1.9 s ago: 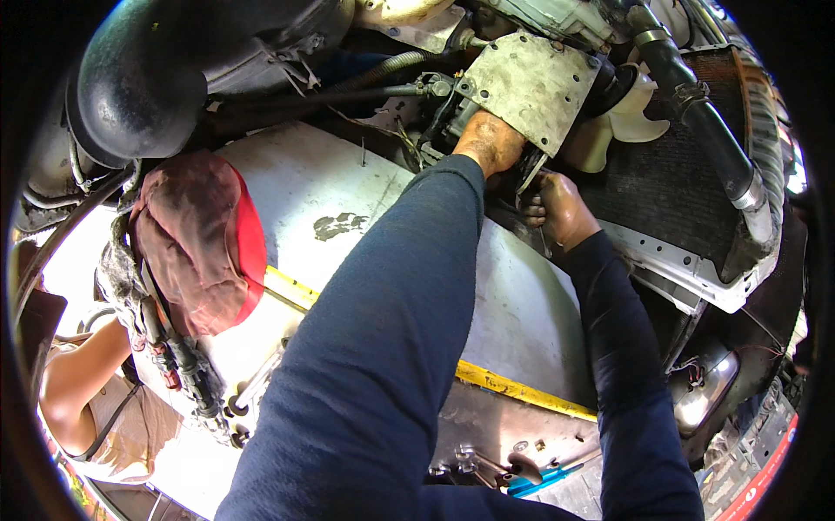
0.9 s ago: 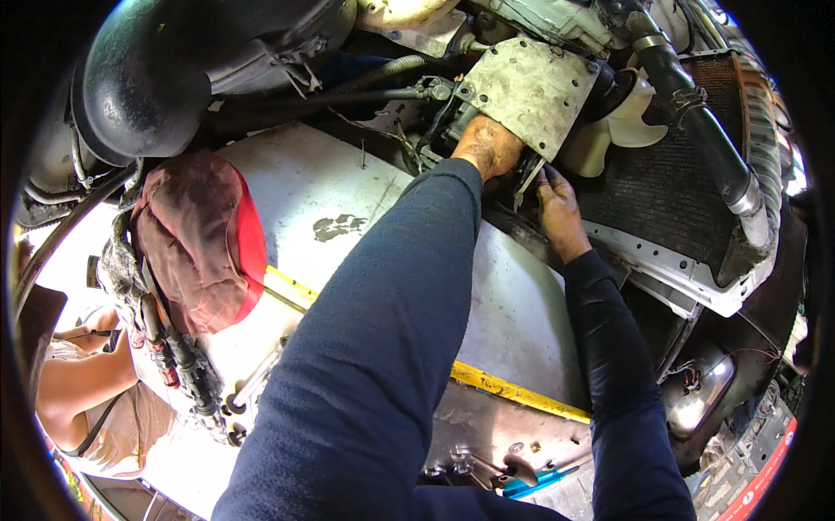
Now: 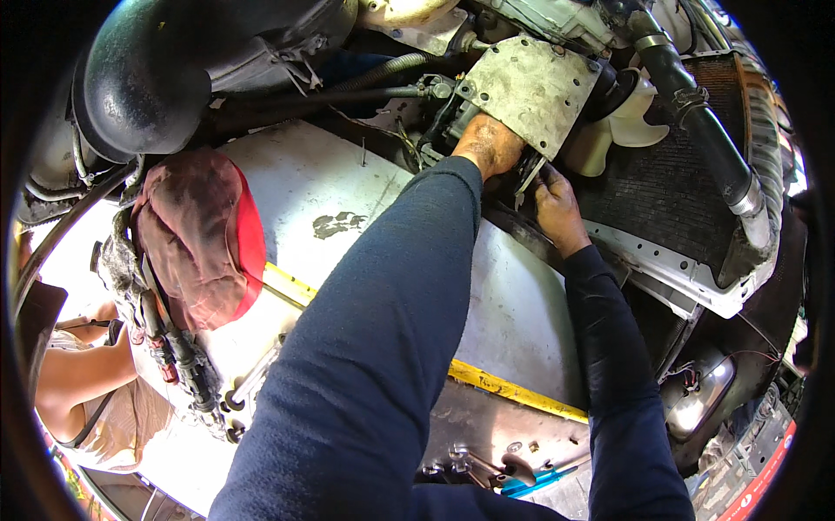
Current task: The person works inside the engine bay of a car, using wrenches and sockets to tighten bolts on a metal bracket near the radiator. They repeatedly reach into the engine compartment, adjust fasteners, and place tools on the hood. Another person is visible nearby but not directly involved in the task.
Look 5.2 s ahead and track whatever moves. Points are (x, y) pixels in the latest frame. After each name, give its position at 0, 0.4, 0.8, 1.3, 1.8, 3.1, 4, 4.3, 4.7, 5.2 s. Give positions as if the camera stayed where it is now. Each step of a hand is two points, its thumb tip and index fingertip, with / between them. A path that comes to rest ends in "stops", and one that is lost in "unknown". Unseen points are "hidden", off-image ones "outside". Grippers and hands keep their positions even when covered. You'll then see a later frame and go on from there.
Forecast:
silver combination wrench: hidden (541, 226) hidden hidden hidden hidden (540, 223) (542, 219) (544, 212) (546, 204)
right hand: (532, 174)/(527, 164) (535, 176)/(532, 185) (533, 173)/(526, 166) (532, 171)/(525, 169) (533, 175)/(527, 169) (536, 178)/(531, 164) (534, 177)/(530, 179) (535, 174)/(526, 169) (533, 175)/(526, 160) (535, 177)/(527, 178)

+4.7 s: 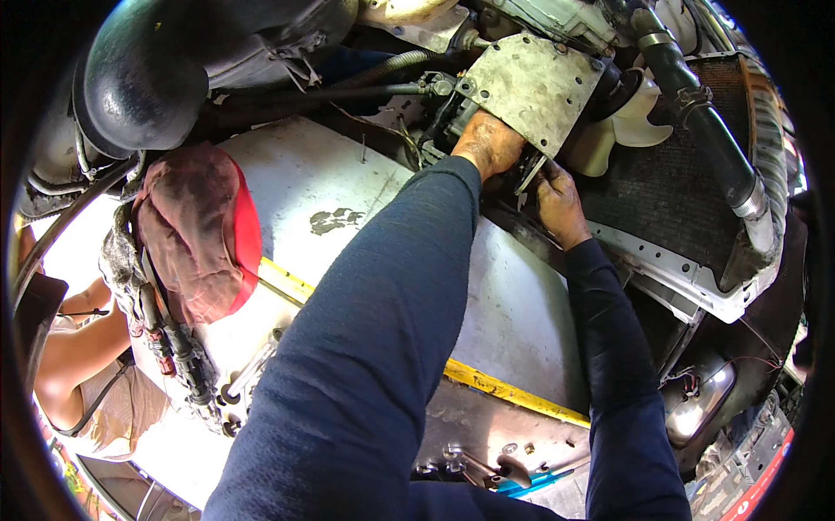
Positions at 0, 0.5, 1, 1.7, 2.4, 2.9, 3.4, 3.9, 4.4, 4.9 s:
silver combination wrench: (545, 212) (548, 204) (555, 211) hidden hidden (545, 225) (540, 182) (516, 176) (519, 154) (539, 124)
left hand: (516, 132)/(536, 113) (516, 130)/(536, 111) (519, 130)/(536, 113) (514, 135)/(535, 117) (515, 133)/(534, 116) (515, 131)/(532, 115) (502, 128)/(522, 109) (489, 109)/(497, 93) (448, 112)/(454, 98) (463, 124)/(470, 121)
right hand: (535, 174)/(528, 159) (537, 176)/(529, 177) (537, 176)/(527, 180) (532, 175)/(526, 170) (539, 174)/(534, 162) (537, 180)/(540, 184) (527, 180)/(524, 180) (511, 191)/(505, 188) (521, 163)/(519, 157) (527, 118)/(524, 118)

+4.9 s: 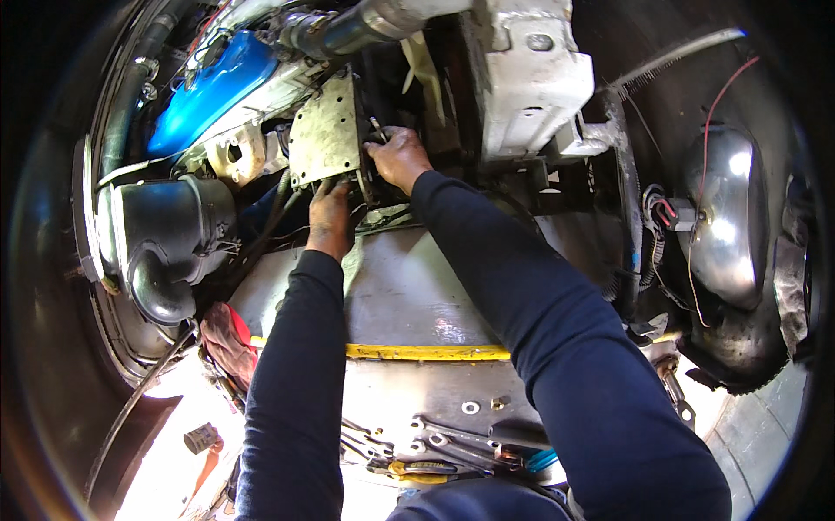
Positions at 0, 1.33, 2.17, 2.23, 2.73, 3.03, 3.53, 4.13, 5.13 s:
silver combination wrench: (381, 134) (451, 157) (443, 122) (444, 118) (390, 206) (450, 434) (374, 472) (422, 203) (443, 326)
small metal bolt: hidden (288, 246) (335, 428) (339, 438) (363, 492) hidden hidden hidden hidden
left hand: (343, 184)/(350, 175) (298, 262)/(292, 241) (409, 480)/(395, 479) (410, 479)/(396, 477) (366, 480)/(351, 482) (311, 464)/(297, 461) (320, 467)/(304, 463) (313, 438)/(291, 436) (304, 440)/(287, 438)
right hand: (365, 143)/(373, 140) (411, 143)/(420, 149) (436, 135)/(461, 113) (436, 133)/(462, 109) (399, 220)/(406, 187) (431, 429)/(441, 410) (377, 473)/(375, 464) (415, 218)/(432, 200) (430, 329)/(438, 295)

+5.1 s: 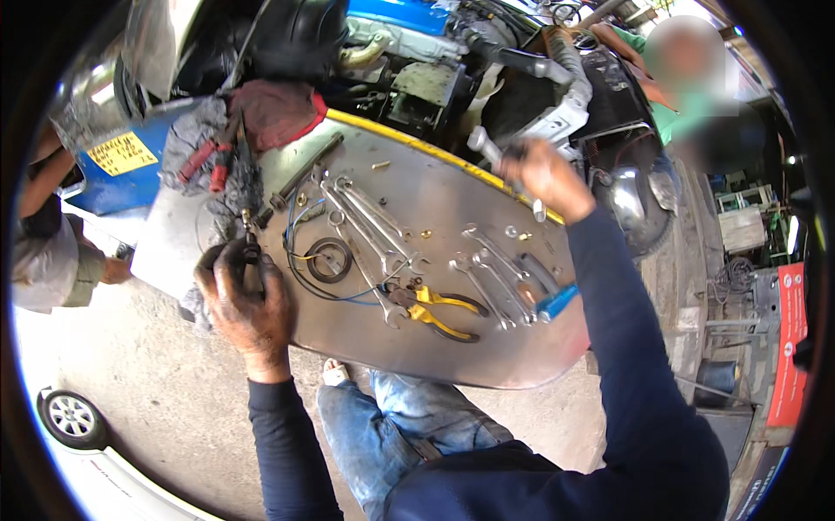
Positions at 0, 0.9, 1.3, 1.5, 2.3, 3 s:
silver combination wrench: (506, 172) (507, 288) stops
dark deep socket: (539, 274) (532, 270) (533, 271) (530, 272) (523, 229) (532, 263)
left hand: (261, 262)/(242, 243) (263, 250)/(222, 233) stops
right hand: (500, 169)/(501, 162) (534, 293)/(539, 285) (544, 284)/(547, 276) (544, 280)/(546, 273) (516, 236)/(519, 229) (521, 270)/(522, 258)

